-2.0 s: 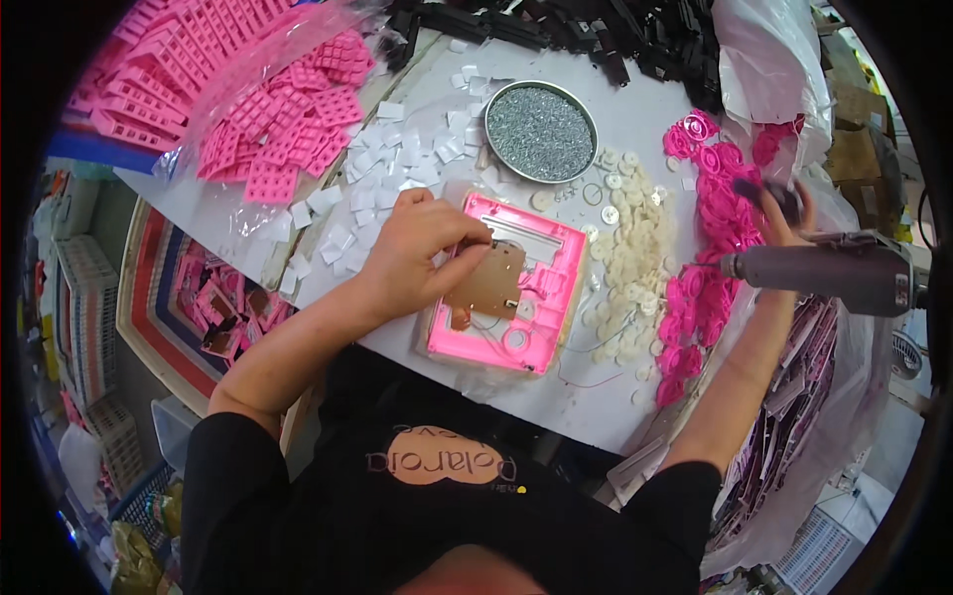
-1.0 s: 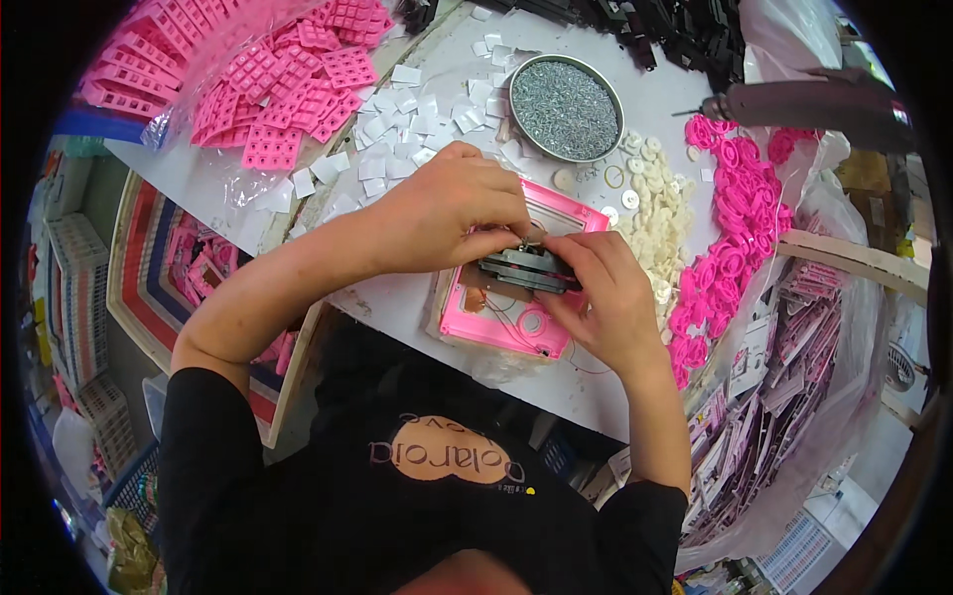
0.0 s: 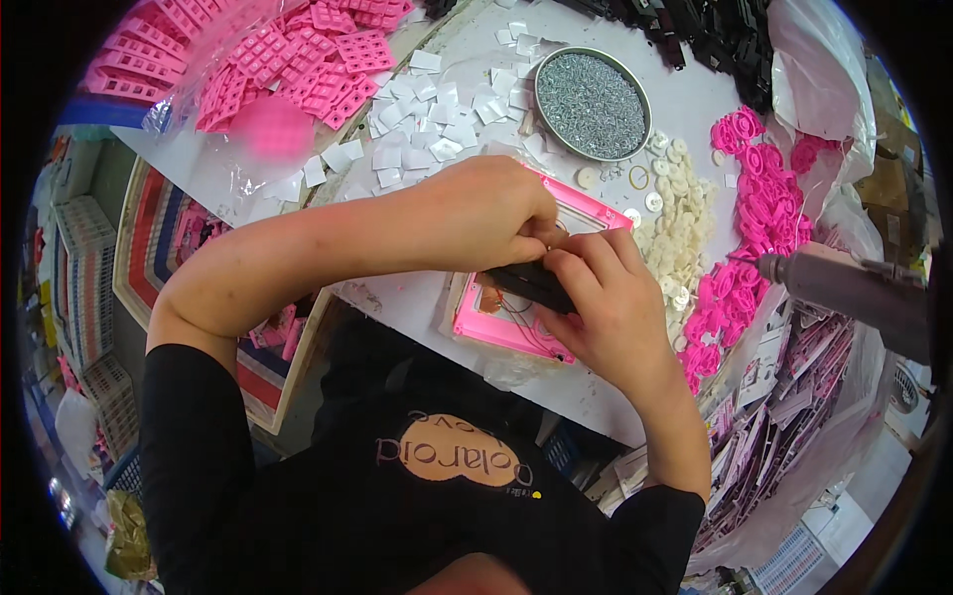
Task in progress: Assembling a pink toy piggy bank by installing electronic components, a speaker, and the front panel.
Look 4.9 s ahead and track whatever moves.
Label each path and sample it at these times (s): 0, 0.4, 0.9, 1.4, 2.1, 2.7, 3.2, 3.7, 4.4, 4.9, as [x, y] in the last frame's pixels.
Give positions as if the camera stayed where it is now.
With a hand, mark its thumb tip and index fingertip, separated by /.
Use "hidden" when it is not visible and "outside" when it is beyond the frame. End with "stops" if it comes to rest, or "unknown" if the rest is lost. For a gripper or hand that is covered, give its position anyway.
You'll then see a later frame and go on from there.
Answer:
brown circuit board: [520, 262] [517, 258] [515, 253] [515, 253] [526, 249] [536, 246] [536, 246] [535, 246] [521, 265] [535, 266]
black plastic roller module: [536, 284] [527, 281] [551, 281] [551, 281] [567, 292] [548, 286] [544, 287] [547, 291] [569, 252] [573, 217]
gray electric screwdriver: [855, 292] [855, 292] [855, 292] [819, 252] [778, 415] [738, 375] [706, 425] [724, 379] [834, 241] [834, 241]
left hand: [529, 247]/[525, 244] [534, 254]/[522, 252] [583, 106]/[579, 99] [599, 138]/[580, 128] [551, 287]/[554, 280] [522, 298]/[535, 257] [525, 304]/[536, 265] [523, 306]/[533, 273] [526, 295]/[532, 231] [528, 272]/[546, 202]
right hand: [555, 306]/[554, 263] [554, 311]/[554, 260] [817, 265]/[855, 240] [805, 231]/[807, 154] [711, 439]/[759, 343] [648, 355]/[679, 280] [573, 346]/[605, 310] [584, 349]/[606, 286] [601, 284]/[612, 240] [585, 242]/[607, 193]

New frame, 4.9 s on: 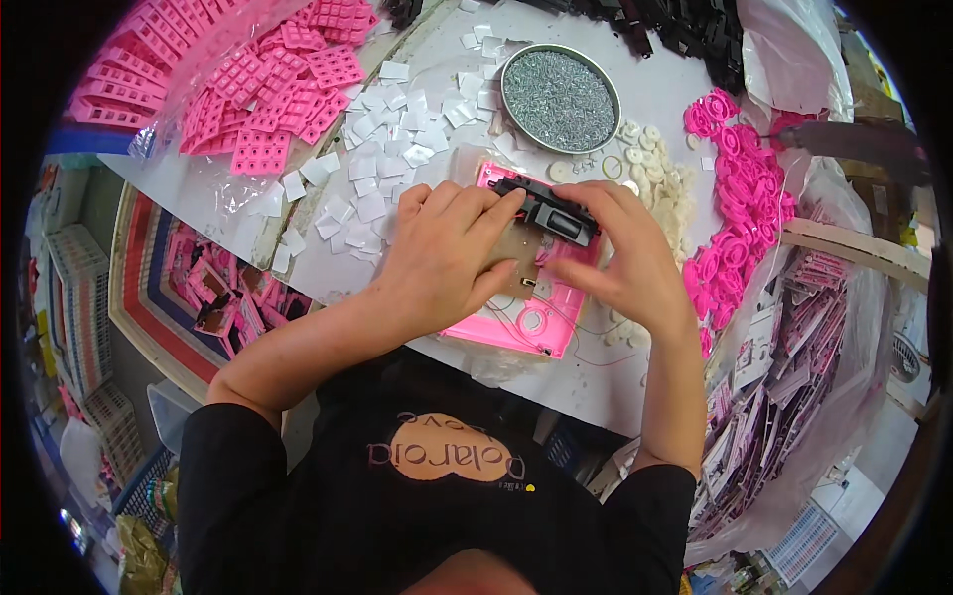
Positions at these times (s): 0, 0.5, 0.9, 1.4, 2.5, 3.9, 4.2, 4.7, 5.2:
pink front panel with wiring: [521, 265] [521, 265] [521, 265] [521, 265] [521, 265] [203, 352] [206, 307] [224, 277] hidden
brown circuit board: [508, 260] [500, 256] [500, 256] [500, 256] [500, 256] [186, 359] [196, 315] hidden hidden
black plastic roller module: [548, 211] [537, 201] [561, 214] [561, 214] [580, 223] [194, 300] [185, 287] hidden hidden
gray electric screwdriver: [861, 146] [861, 146] [821, 272] [799, 339] [713, 185] [814, 215] stops
left hand: [505, 268]/[517, 198] [538, 120]/[530, 108] [557, 106]/[535, 98] [557, 244]/[553, 235] [533, 226]/[546, 202] [189, 300]/[181, 276] [189, 290]/[179, 287] [203, 273]/[193, 275] [310, 349]/[312, 319]
right hand: [559, 233]/[578, 184] [581, 218]/[578, 181] [815, 273]/[762, 82] [749, 327]/[777, 229] [595, 179]/[618, 167] [831, 328]/[829, 294] [770, 540]/[801, 473] [823, 560]/[847, 524] [718, 314]/[732, 301]

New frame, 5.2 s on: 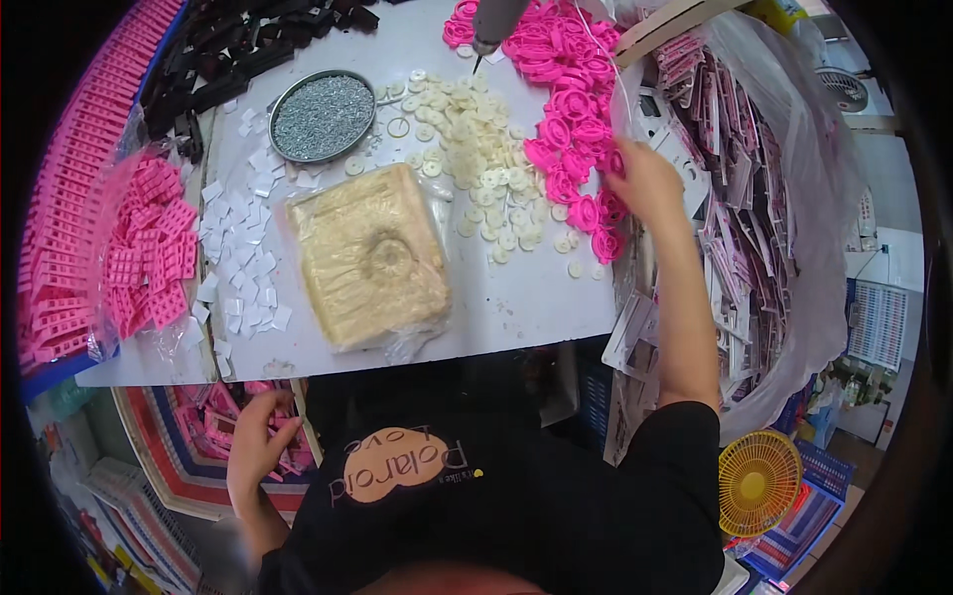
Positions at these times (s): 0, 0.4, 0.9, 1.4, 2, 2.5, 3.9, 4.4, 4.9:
round pink dial: [612, 164] [515, 204] [364, 261] [364, 267] [363, 264] [368, 263] [396, 250] [396, 250] hidden
pink plastic front panel: hidden hidden hidden hidden hidden hidden [248, 296] [338, 255] [305, 248]
Hello Kitty printed face card: hidden hidden hidden hidden hidden hidden hidden [707, 150] [328, 318]
left hand: [294, 423]/[283, 400] [349, 375]/[338, 331] [387, 303]/[371, 288] [353, 307]/[351, 263] [183, 198]/[164, 171] [162, 239]/[156, 199] [161, 298]/[136, 255] [274, 267]/[289, 231] [234, 266]/[309, 226]
right hand: [614, 169]/[619, 148] [545, 215]/[527, 183] [407, 242]/[405, 231] [408, 246]/[412, 226] [405, 247]/[409, 229] [426, 242]/[413, 229] [662, 180]/[671, 136] [721, 166]/[723, 139] [297, 276]/[251, 252]

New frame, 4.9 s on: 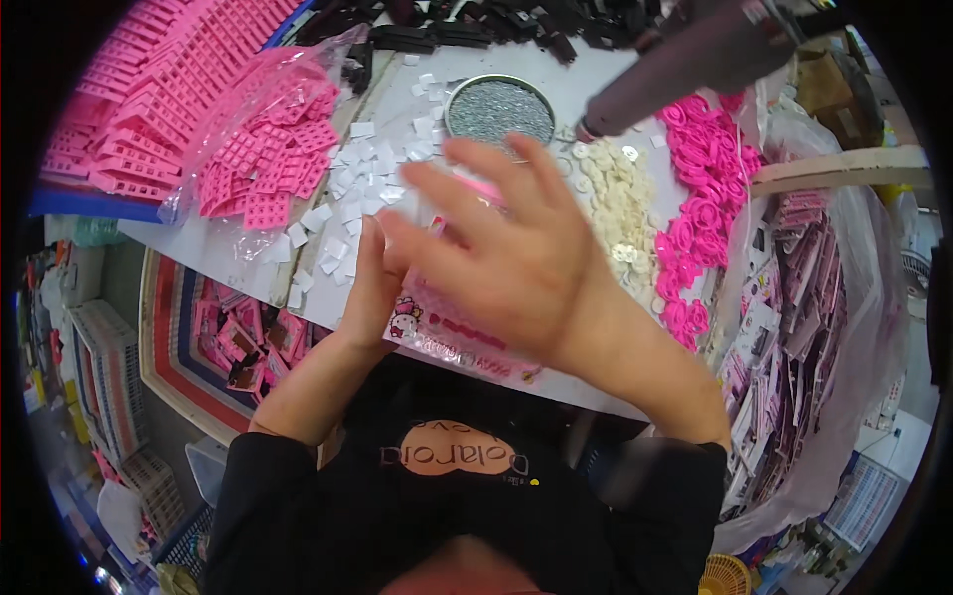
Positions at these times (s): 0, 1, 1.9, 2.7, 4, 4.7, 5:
pink plastic front panel: [447, 238] [483, 260] [454, 269] [438, 237] [489, 266] stops
Hello Kitty printed face card: [454, 315] [447, 278] [437, 284] [430, 255] [470, 303] [487, 220] [487, 220]
small white plastic gear: hidden hidden hidden hidden hidden [577, 186] [569, 208]
left hand: [366, 218]/[460, 221] [443, 295]/[381, 206] [407, 263]/[365, 206] [358, 192]/[379, 193] [421, 330]/[439, 296] [469, 333]/[487, 296] [476, 314]/[482, 293]
right hand: [453, 268]/[430, 228] [489, 284]/[501, 238] [477, 276]/[481, 221] [473, 339]/[474, 270] [525, 291]/[528, 232] [578, 188]/[582, 176] [565, 220]/[572, 202]

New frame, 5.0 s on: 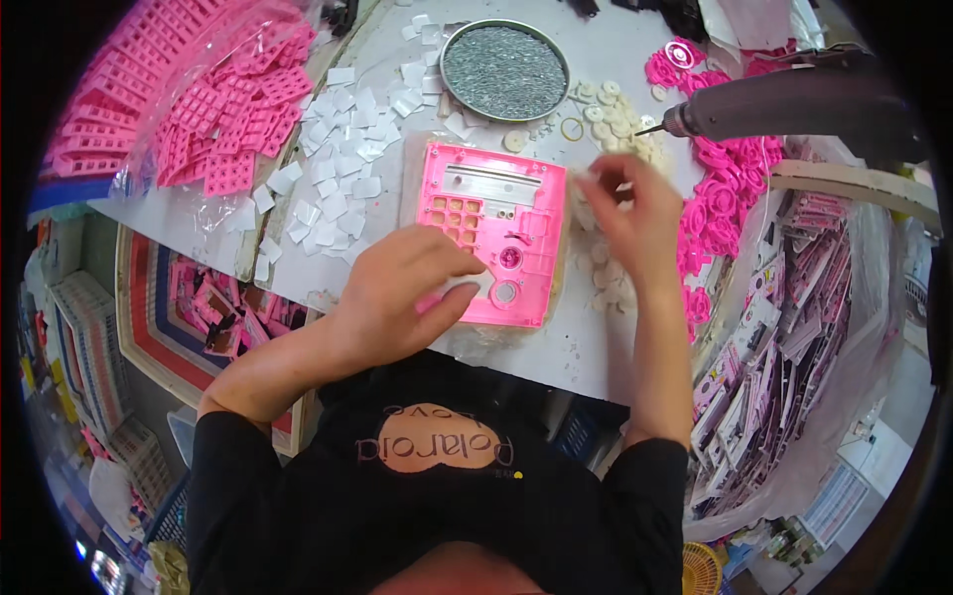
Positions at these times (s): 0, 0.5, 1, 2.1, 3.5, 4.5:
gray electric screwdriver: [789, 101] [789, 101] [789, 101] [765, 189] [723, 278] [746, 289]
small white plastic gear: [587, 178] [495, 319] hidden hidden [512, 261] [513, 256]
left hand: [470, 294]/[479, 270] [481, 335]/[485, 316] [462, 315]/[471, 284] [513, 240]/[508, 226] [475, 279]/[502, 265] [464, 278]/[508, 261]
right hand: [580, 191]/[591, 172] [515, 311]/[522, 293] [522, 248]/[527, 238] [667, 188]/[699, 54] [589, 256]/[639, 144] [649, 265]/[700, 153]

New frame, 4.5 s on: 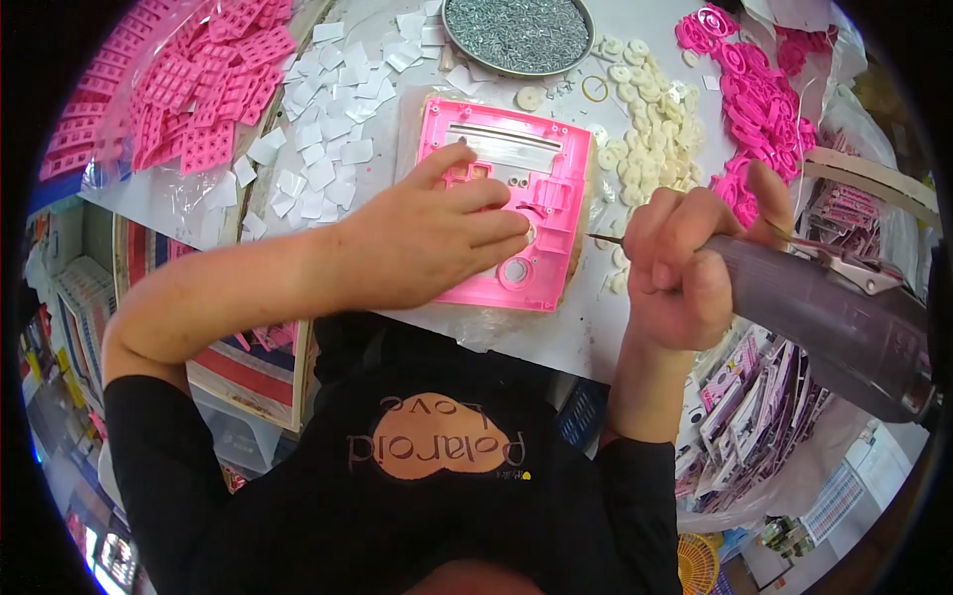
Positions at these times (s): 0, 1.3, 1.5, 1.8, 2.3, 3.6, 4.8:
gray electric screwdriver: [797, 300] [803, 282] [786, 284] [726, 284] [727, 295] [902, 213] [902, 213]
pink keypad button grid: hidden hidden hidden hidden hidden [308, 67] [467, 190]
left hand: [469, 253]/[520, 235] [480, 267]/[523, 239] [480, 258]/[521, 241] [483, 252]/[510, 247] [492, 260]/[520, 251] [267, 73]/[296, 59] [341, 229]/[359, 217]
right hand: [699, 265]/[761, 132] [736, 256]/[783, 104] [668, 252]/[732, 100] [557, 245]/[607, 182] [580, 255]/[642, 132] [798, 281]/[867, 297] [482, 200]/[471, 147]

